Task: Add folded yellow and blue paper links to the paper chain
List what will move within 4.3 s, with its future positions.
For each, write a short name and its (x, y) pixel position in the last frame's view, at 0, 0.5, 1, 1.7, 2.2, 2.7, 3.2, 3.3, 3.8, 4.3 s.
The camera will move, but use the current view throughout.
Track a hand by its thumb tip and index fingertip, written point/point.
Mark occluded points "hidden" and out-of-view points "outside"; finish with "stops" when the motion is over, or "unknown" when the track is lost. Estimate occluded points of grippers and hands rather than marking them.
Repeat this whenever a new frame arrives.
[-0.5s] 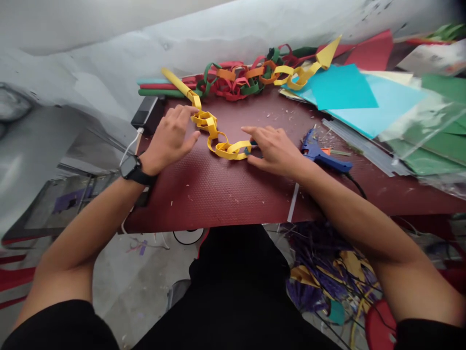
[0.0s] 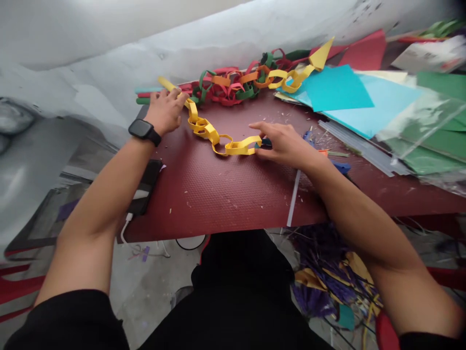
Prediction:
yellow paper chain with blue link: (207, 129) (210, 133) (204, 107) (202, 110) (199, 107) (205, 108) stops
turquoise paper sheet: (338, 89) (338, 89) (338, 89) (338, 89) (338, 89) (338, 89) (336, 86) (335, 86) (320, 88) (225, 141)
left hand: (195, 116)/(188, 98) (195, 99)/(187, 105) (171, 77)/(160, 78) (180, 75)/(165, 79) (236, 129)/(235, 119) (245, 127)/(248, 122) (256, 135)/(261, 128) (256, 135)/(261, 127) (249, 133)/(261, 111) (211, 154)/(212, 151)
right hand: (255, 150)/(247, 128) (267, 140)/(258, 121) (258, 139)/(254, 122) (258, 145)/(253, 114) (260, 135)/(259, 126) (310, 104)/(313, 101) (319, 113)/(314, 115) (317, 115)/(312, 118) (315, 88)/(301, 92) (256, 151)/(250, 152)

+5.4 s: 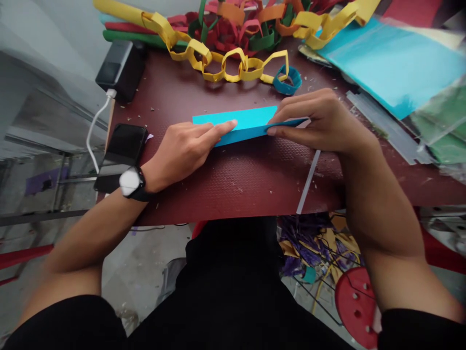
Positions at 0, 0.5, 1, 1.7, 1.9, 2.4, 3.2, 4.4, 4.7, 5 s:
turquoise paper sheet: (246, 124) (250, 123) (255, 103) (239, 120) (239, 121) (240, 122) (241, 126) (240, 124) stops
left hand: (214, 139)/(231, 126) (210, 126)/(223, 119) (233, 168)/(236, 145) (232, 174)/(237, 144) (228, 172)/(233, 146) (229, 173)/(228, 142) stops
right hand: (265, 139)/(268, 137) (267, 126)/(256, 119) (267, 125)/(252, 125) (256, 142)/(244, 136) (262, 137)/(249, 131) (264, 139)/(245, 131) (264, 149)/(243, 142) (245, 156)/(235, 145) stops

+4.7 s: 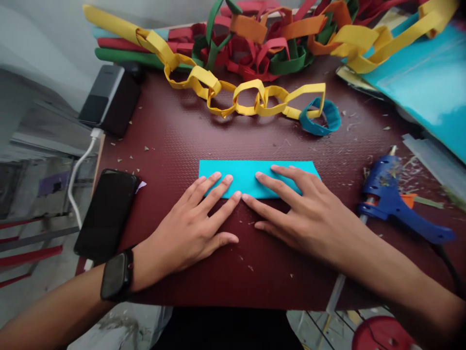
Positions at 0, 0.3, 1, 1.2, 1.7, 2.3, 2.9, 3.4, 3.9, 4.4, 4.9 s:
turquoise paper sheet: (253, 180) (254, 181) (256, 179) (254, 179) (254, 179) (254, 180) (253, 181) (257, 179) (252, 190) (249, 189) (252, 184)
left hand: (237, 236)/(237, 195) (237, 235)/(237, 194) (234, 230)/(237, 193) (234, 230)/(237, 193) (231, 224)/(237, 195) (206, 206)/(202, 208) (216, 215)/(209, 209) (224, 223)/(225, 197) (206, 210)/(219, 213) (201, 200)/(217, 204) (227, 216)/(233, 194)
right hand: (256, 215)/(244, 198) (257, 215)/(244, 197) (292, 209)/(309, 216) (304, 208)/(323, 218) (267, 212)/(264, 201) (273, 206)/(281, 208) (268, 207)/(279, 210) (276, 197)/(267, 178) (275, 204)/(261, 196) (284, 193)/(277, 192) (282, 177)/(262, 171)

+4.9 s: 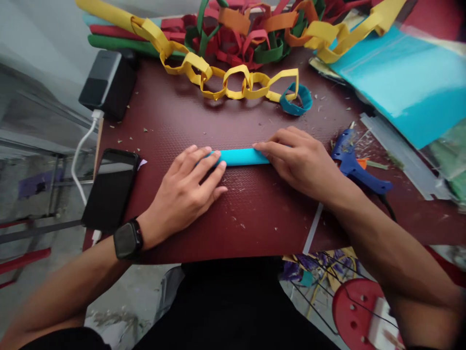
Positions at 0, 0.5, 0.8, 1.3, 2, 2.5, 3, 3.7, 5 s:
left hand: (221, 185)/(227, 165) (236, 205)/(229, 168) (238, 208)/(228, 170) (237, 206)/(227, 171) (240, 210)/(227, 171) (239, 207)/(227, 170) (234, 204)/(227, 168) (233, 202)/(226, 167) (205, 175)/(200, 170)
right hand: (267, 150)/(250, 148) (251, 180)/(242, 166) (246, 188)/(241, 167) (243, 197)/(238, 164) (242, 198)/(238, 163) (239, 201)/(233, 169) (238, 191)/(236, 167) (282, 160)/(285, 167) (267, 169)/(268, 162)

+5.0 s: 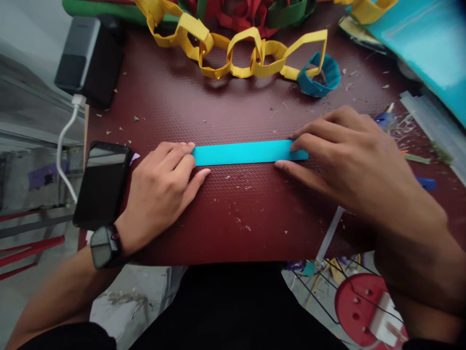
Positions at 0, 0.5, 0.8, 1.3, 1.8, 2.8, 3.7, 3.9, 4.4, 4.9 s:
turquoise paper sheet: (248, 153) (245, 150) (244, 143) (242, 138) (235, 145) (239, 146) (231, 145) (232, 144) (237, 136) (243, 122)
left hand: (205, 171)/(200, 165) (197, 156)/(198, 159) (191, 149)/(201, 142) (200, 152)/(207, 140) (209, 159)/(217, 144) (202, 155)/(204, 145) (211, 144)/(215, 143) (212, 141)/(214, 138) (215, 139)/(213, 138) (213, 128)/(217, 129)
right hand: (278, 164)/(279, 155) (274, 156)/(272, 153) (281, 139)/(270, 133) (276, 138)/(264, 112) (255, 152)/(246, 137) (264, 154)/(257, 134) (244, 141)/(242, 138) (246, 145)/(241, 135) (258, 141)/(247, 128) (265, 124)/(258, 120)

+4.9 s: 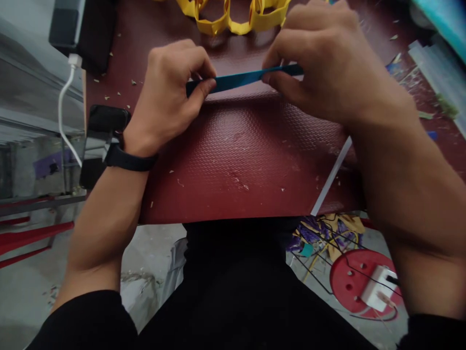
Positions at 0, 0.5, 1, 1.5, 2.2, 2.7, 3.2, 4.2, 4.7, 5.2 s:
turquoise paper sheet: (242, 79) (240, 100) (246, 112) (249, 108) (248, 113) (249, 116) (249, 117) (255, 115) stops
left hand: (211, 88)/(215, 89) (220, 115)/(220, 121) (222, 122)/(219, 132) (221, 107)/(230, 111) (262, 158)/(243, 115) (262, 163)/(239, 117) (260, 165)/(240, 116) (252, 151)/(247, 116) stops
right hand: (263, 76)/(257, 78) (254, 107)/(250, 114) (254, 120)/(258, 132) (261, 101)/(266, 119) (264, 101)/(269, 117) (267, 103)/(273, 119) (266, 100)/(272, 118) (302, 98)/(319, 98) (261, 106)/(267, 110) (312, 108)/(329, 98)

